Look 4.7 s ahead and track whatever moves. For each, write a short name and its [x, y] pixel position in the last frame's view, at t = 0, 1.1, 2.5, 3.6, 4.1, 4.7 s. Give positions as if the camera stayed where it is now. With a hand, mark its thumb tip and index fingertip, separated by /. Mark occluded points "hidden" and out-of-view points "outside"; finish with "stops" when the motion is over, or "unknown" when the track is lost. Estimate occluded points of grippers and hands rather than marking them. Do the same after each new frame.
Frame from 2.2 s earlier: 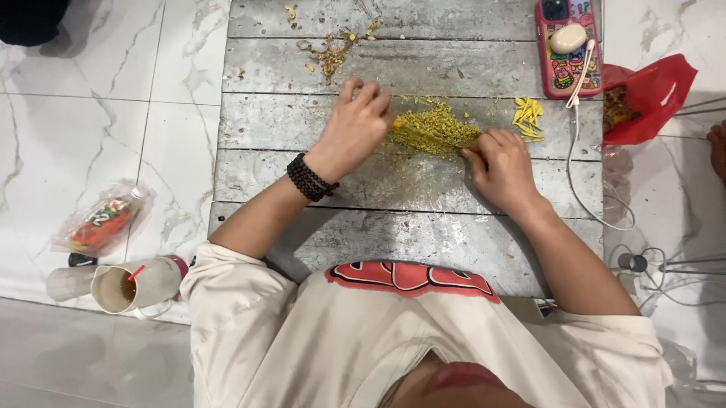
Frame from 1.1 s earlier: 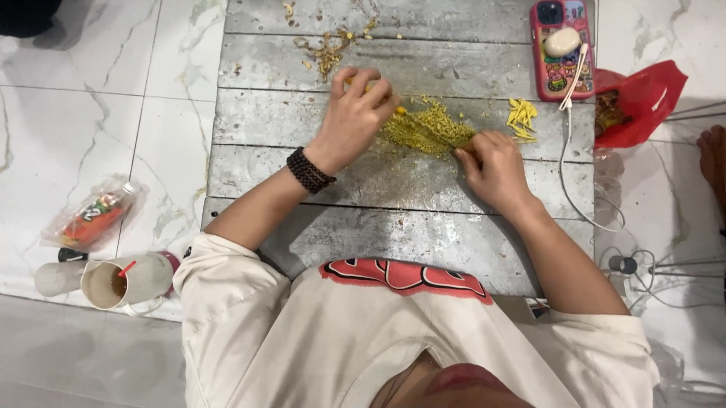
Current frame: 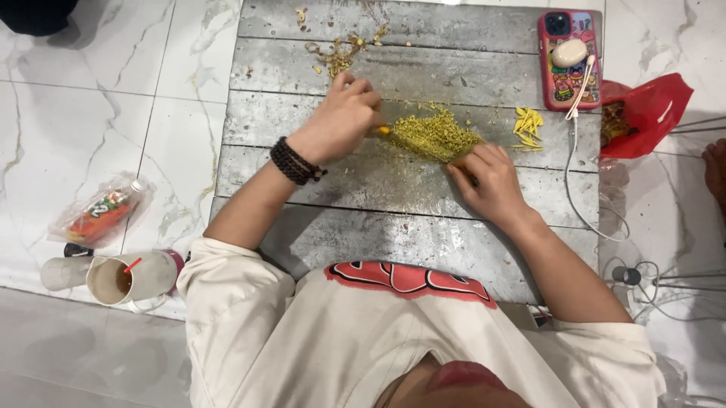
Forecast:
yellow-handled knife: [396, 136] [407, 127] [402, 129] [410, 123] [411, 126] [401, 141]
left hand: [382, 134]/[378, 127] [387, 112]/[400, 106] [389, 123]/[395, 113] [397, 109]/[407, 105] [396, 118]/[405, 109] [385, 129]/[378, 132]

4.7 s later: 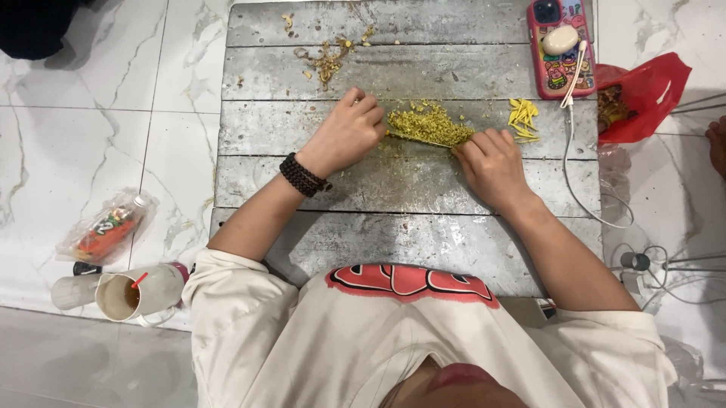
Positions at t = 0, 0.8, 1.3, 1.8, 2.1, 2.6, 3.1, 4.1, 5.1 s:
yellow-handled knife: [397, 136] [405, 124] [404, 118] [402, 119] [396, 117] [395, 116] [402, 110] [403, 112] [402, 118]
left hand: [380, 125]/[373, 128] [385, 114]/[388, 117] [393, 111]/[396, 108] [382, 109]/[392, 105] [383, 115]/[390, 100] [378, 106]/[391, 101] [388, 104]/[394, 91] [389, 98]/[400, 96] [388, 102]/[398, 102]
right hand: [456, 148]/[462, 150] [464, 146]/[468, 147] [461, 146]/[469, 148] [457, 148]/[461, 148] [455, 153]/[456, 152] [445, 160]/[451, 159] [449, 155]/[454, 160] [451, 160]/[455, 164] [450, 164]/[454, 168]

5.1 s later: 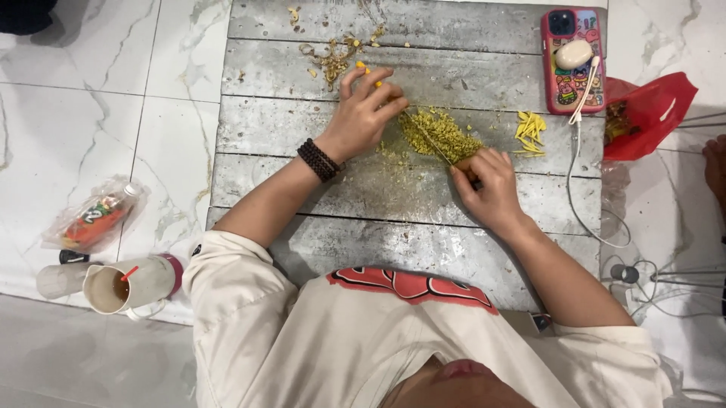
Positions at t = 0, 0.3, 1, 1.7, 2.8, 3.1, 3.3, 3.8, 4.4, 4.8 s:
yellow-handled knife: [410, 118] [409, 118] [410, 112] [412, 110] [417, 108] [416, 108] [413, 116] [401, 127] [410, 123] [397, 126]
left hand: [397, 101]/[407, 101] [395, 104]/[404, 104] [395, 96]/[408, 98] [405, 97]/[413, 94] [405, 94]/[415, 92] [410, 97]/[417, 94] [405, 104]/[414, 97] [385, 114]/[394, 108] [399, 110]/[406, 108] [386, 123]/[390, 106]

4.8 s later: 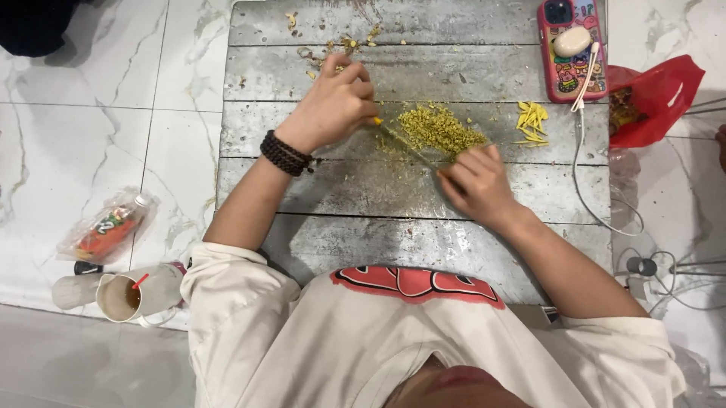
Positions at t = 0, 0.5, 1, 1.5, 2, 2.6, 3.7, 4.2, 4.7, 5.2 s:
yellow-handled knife: [388, 130] [409, 117] [404, 119] [405, 118] [405, 117] [409, 117] [405, 122] stops
left hand: [377, 128]/[380, 111] [394, 102]/[401, 96] [390, 108]/[400, 102] [392, 103]/[401, 103] [391, 108]/[403, 107] [399, 105]/[410, 102] [393, 109]/[402, 101] [381, 114]/[394, 111] [387, 122]/[392, 116] [391, 115]/[395, 110]
right hand: [438, 172]/[441, 172] [451, 168]/[455, 173] [454, 165]/[460, 171] [456, 162]/[461, 167] [457, 164]/[463, 170] [458, 162]/[463, 167] [457, 163]/[462, 169] [458, 156]/[461, 162] [462, 155]/[465, 162] [465, 155]/[465, 160]

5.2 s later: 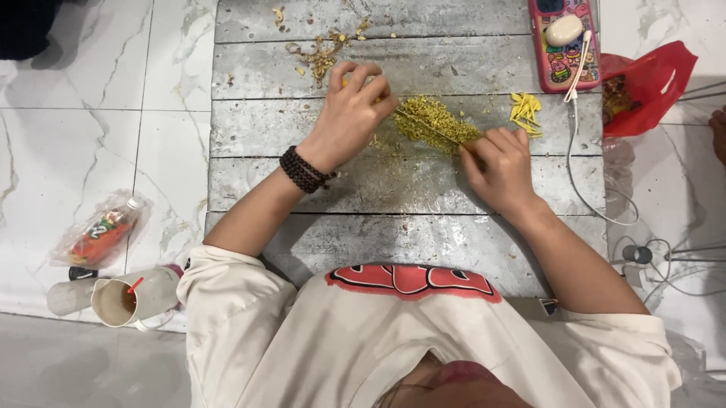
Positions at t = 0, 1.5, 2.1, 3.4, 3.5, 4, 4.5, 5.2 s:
yellow-handled knife: [404, 114] [401, 116] [404, 120] [407, 123] [408, 121] [421, 130] [421, 122] [419, 136]
left hand: [390, 105]/[393, 100] [380, 381]/[383, 370] [382, 160]/[394, 143] [380, 145]/[388, 151] [382, 146]/[389, 152] [396, 152]/[400, 154] [395, 140]/[400, 147] [389, 148]/[402, 171]
right hand: [466, 147]/[466, 151] [457, 147]/[463, 150] [459, 150]/[464, 153] [426, 159]/[414, 133] [420, 167]/[412, 138] [424, 167]/[414, 139] [433, 165]/[418, 137] [429, 164]/[412, 141]

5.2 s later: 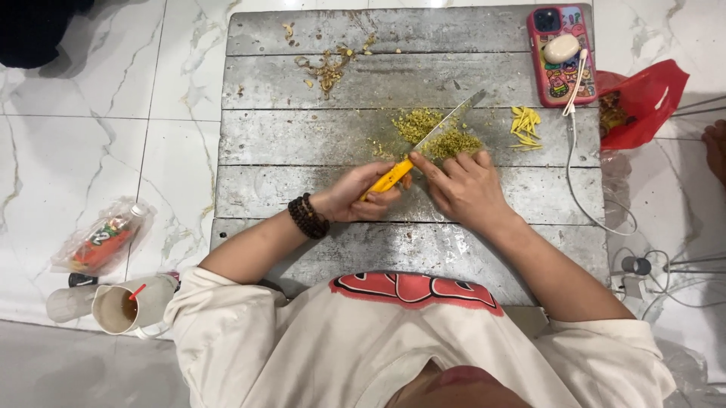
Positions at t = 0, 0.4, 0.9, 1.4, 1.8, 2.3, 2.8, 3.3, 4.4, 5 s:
yellow-handled knife: [420, 148] [396, 170] [370, 176] [396, 169] [389, 170] [361, 165] [379, 176] [368, 166] [387, 180] [412, 143]
left hand: [390, 159]/[403, 183] [368, 178]/[377, 202] [344, 185]/[338, 208] [380, 199]/[382, 184] [368, 199]/[373, 187] [333, 188]/[339, 177] [347, 188]/[364, 175] [346, 184]/[357, 165] [361, 193]/[367, 181] [378, 133]/[388, 128]
right hand: [429, 176]/[413, 153] [435, 169]/[417, 148] [450, 156]/[438, 124] [404, 189]/[388, 169] [426, 169]/[411, 144] [442, 163]/[425, 131] [441, 175]/[439, 130] [460, 158]/[456, 141] [453, 165]/[456, 161] [468, 162]/[473, 161]

